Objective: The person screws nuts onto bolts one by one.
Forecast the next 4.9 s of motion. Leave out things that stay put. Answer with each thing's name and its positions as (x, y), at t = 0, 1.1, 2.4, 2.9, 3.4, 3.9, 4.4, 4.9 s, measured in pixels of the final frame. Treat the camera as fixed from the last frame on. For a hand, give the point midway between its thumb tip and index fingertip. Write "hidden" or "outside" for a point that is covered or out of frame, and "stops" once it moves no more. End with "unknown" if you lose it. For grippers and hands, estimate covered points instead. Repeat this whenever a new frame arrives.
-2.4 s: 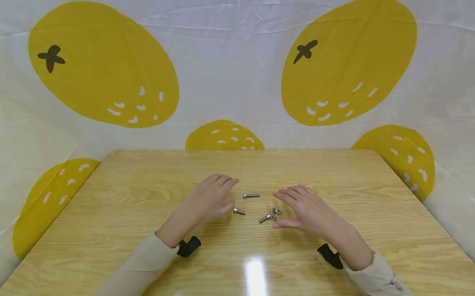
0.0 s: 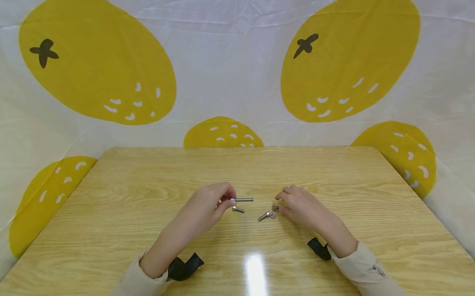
long silver bolt: (242, 200) (247, 202) (250, 206) (253, 206) stops
silver hex nut: (277, 209) (277, 207) (268, 203) stops
left hand: (235, 205) (240, 206) (242, 211) (245, 210) stops
right hand: (278, 208) (279, 209) (265, 209) (264, 210) (264, 211) (266, 210) (265, 208) (266, 204)

